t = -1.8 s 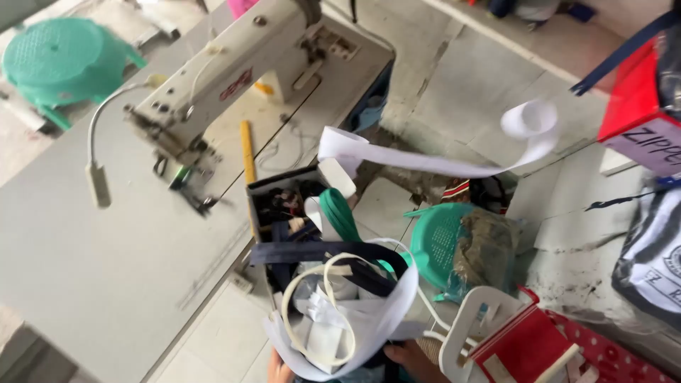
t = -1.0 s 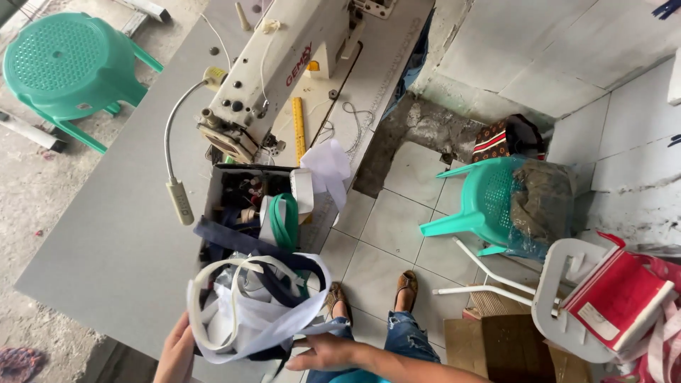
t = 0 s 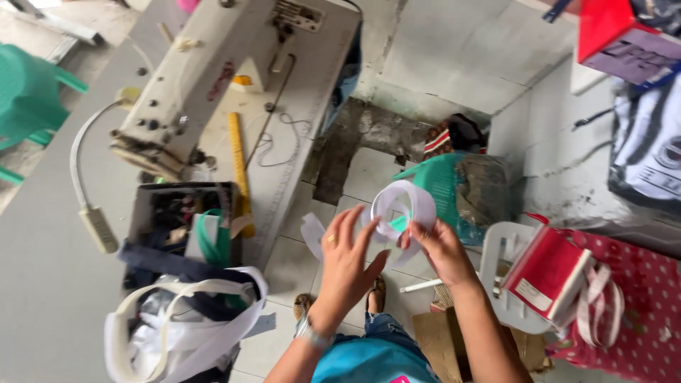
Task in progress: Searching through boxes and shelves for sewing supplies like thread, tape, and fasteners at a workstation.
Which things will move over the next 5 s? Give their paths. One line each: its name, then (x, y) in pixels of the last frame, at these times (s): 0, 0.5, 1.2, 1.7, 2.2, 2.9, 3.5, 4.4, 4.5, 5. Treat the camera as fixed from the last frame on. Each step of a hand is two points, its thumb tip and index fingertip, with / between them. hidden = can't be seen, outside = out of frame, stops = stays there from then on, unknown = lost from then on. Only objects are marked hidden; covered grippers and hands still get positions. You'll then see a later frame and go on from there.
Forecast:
white fabric tape strip: (399, 213) (482, 215) (432, 220) (419, 271) (434, 289) (426, 284) (440, 287) (434, 267) (430, 270) (407, 268)
left hand: (383, 250)/(377, 218) (304, 275)/(306, 282) (430, 282)/(420, 255) (457, 249)/(478, 236) (500, 288)/(518, 256) (465, 272)/(484, 257) (524, 274)/(542, 268) (539, 309)/(526, 318) (530, 304)/(521, 317) (501, 292)/(495, 266)
right hand: (407, 221)/(402, 231) (548, 209)/(537, 215) (472, 249)/(484, 250) (525, 299)/(513, 294) (546, 297)/(528, 301) (546, 319)/(537, 328) (567, 304)/(549, 315) (532, 293)/(502, 278) (527, 289)/(494, 280) (505, 272)/(508, 283)

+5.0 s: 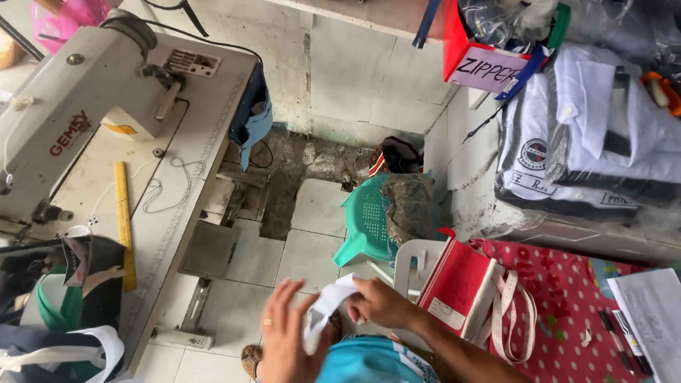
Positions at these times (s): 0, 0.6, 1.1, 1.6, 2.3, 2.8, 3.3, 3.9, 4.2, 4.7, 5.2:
white fabric tape strip: (330, 301) (332, 343) (299, 325) (272, 345) (195, 344) (237, 336) (209, 336) (285, 266) (287, 300) (304, 307) (384, 226)
left hand: (328, 324)/(317, 296) (309, 371)/(320, 324) (278, 382)/(294, 379) (249, 364)/(265, 347) outside (221, 349)/(224, 321) (62, 360)/(126, 293) (191, 362)/(246, 341) (292, 318)/(256, 283) (283, 367)/(321, 357) (340, 342)/(343, 334)
right hand: (351, 299)/(353, 311) (327, 341)/(330, 366) (328, 348)/(296, 319) (277, 327)/(282, 360) (233, 355)/(219, 339) (237, 329)/(247, 356) (290, 340)/(302, 349) (305, 240)/(303, 259) (296, 286)/(300, 308) (332, 324)/(314, 304) (420, 180)/(406, 196)

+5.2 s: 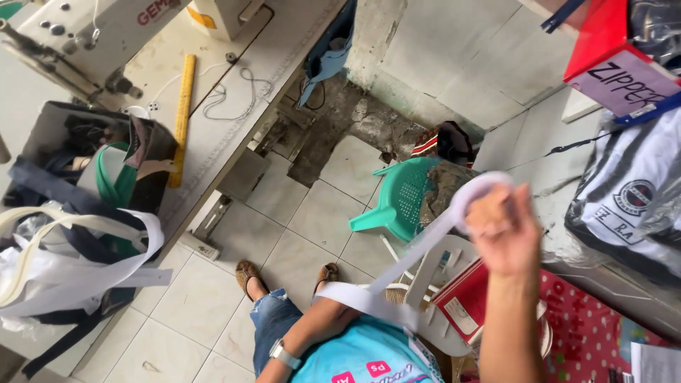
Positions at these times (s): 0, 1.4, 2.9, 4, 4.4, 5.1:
white fabric tape strip: (452, 218) (413, 237) (114, 289) outside outside outside
bunch of white, cream and navy zippers: (69, 250) (69, 250) (69, 250) (33, 247) outside outside
left hand: (358, 310)/(362, 304) (378, 308)/(384, 316) (94, 290)/(115, 253) outside outside outside
right hand: (524, 186)/(503, 199) (399, 232)/(389, 229) (114, 277)/(139, 317) outside (9, 347)/outside outside

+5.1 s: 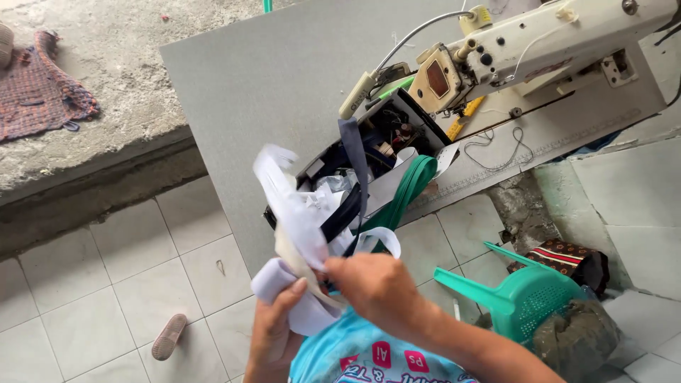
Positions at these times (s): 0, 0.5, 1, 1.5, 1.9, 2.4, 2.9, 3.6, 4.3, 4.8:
white fabric tape strip: (287, 295) (188, 337) (260, 306) (271, 285) (309, 285) (301, 282) (288, 274) (275, 266) (256, 276) (289, 247)
bunch of white, cream and navy zippers: (303, 229) (255, 252) (284, 238) (327, 245) (339, 227) (359, 212) (365, 175) (349, 198) (389, 155) (441, 106)
left hand: (304, 282)/(294, 268) (203, 327)/(207, 305) (269, 295)/(278, 269) (288, 277)/(291, 256) (325, 287)/(316, 278) (317, 287)/(311, 274) (306, 285)/(298, 267) (299, 272)/(282, 256) (278, 271)/(269, 259) (306, 240)/(301, 230)
right hand: (332, 274)/(327, 271) (376, 187)/(374, 179) (297, 274)/(310, 278) (363, 282)/(360, 283) (356, 280)/(356, 265) (375, 242)/(363, 246) (355, 204)/(356, 189) (330, 264)/(335, 220) (379, 181)/(379, 200) (455, 131)/(484, 136)

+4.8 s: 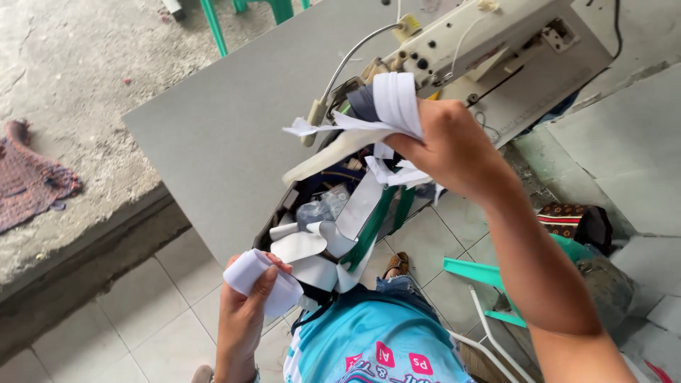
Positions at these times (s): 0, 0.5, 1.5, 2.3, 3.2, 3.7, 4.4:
white fabric tape strip: (261, 281) (311, 240) (359, 197) (361, 219) (359, 193) (337, 180) (321, 192)
bunch of white, cream and navy zippers: (383, 112) outside (440, 215) (416, 239) (429, 229) (412, 218) (465, 175)
green zipper: (381, 218) (381, 218) (417, 207) (409, 224) (433, 218) (414, 209) (472, 172)
navy zipper with brass teeth: (335, 176) (335, 176) (335, 176) (376, 205) (407, 230) (388, 230) (428, 189)
beige zipper: hidden hidden (367, 151) (367, 151) (367, 151) (368, 126) (369, 76)
left hand: (274, 271)/(270, 262) (332, 238)/(319, 227) (364, 214)/(366, 186) (367, 240)/(375, 203) (375, 211)/(376, 183) (359, 200)/(358, 176) (352, 232)/(363, 162)
right hand: (384, 139)/(412, 137) outside (426, 206)/(425, 211) (396, 227)/(392, 227) (414, 224)/(408, 223) (395, 213)/(385, 210) (433, 181)/(418, 163)

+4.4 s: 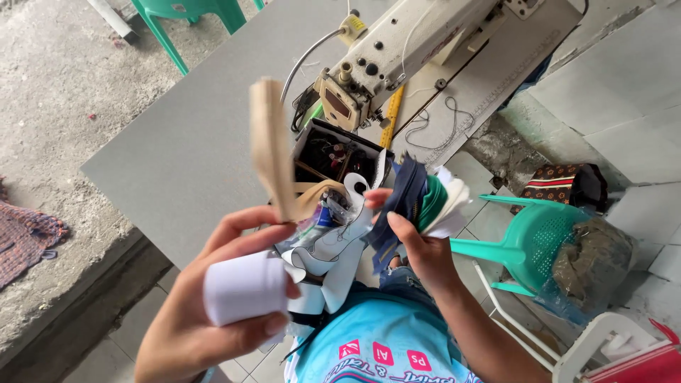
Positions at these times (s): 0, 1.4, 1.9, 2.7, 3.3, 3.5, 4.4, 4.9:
white fabric tape strip: (245, 289) (222, 218) (420, 328) (515, 294) (422, 240) (420, 220) outside outside
bunch of white, cream and navy zippers: (424, 204) (467, 183) (433, 234) outside outside outside outside outside
green zipper: (431, 200) (483, 180) (441, 215) outside hidden hidden hidden hidden
navy zipper with brass teeth: (398, 207) (446, 180) (417, 226) outside hidden hidden hidden hidden
beige zipper: (275, 154) (269, 212) (353, 288) (680, 367) hidden hidden hidden hidden
left hand: (284, 329)/(293, 237) (245, 241)/(224, 200) (396, 335)/(419, 268) (507, 305)/(527, 280) (428, 253)/(421, 220) (427, 235)/(419, 207) outside outside
right hand: (391, 217)/(375, 196) (442, 179)/(424, 201) (419, 247)/(407, 224) outside outside outside outside outside

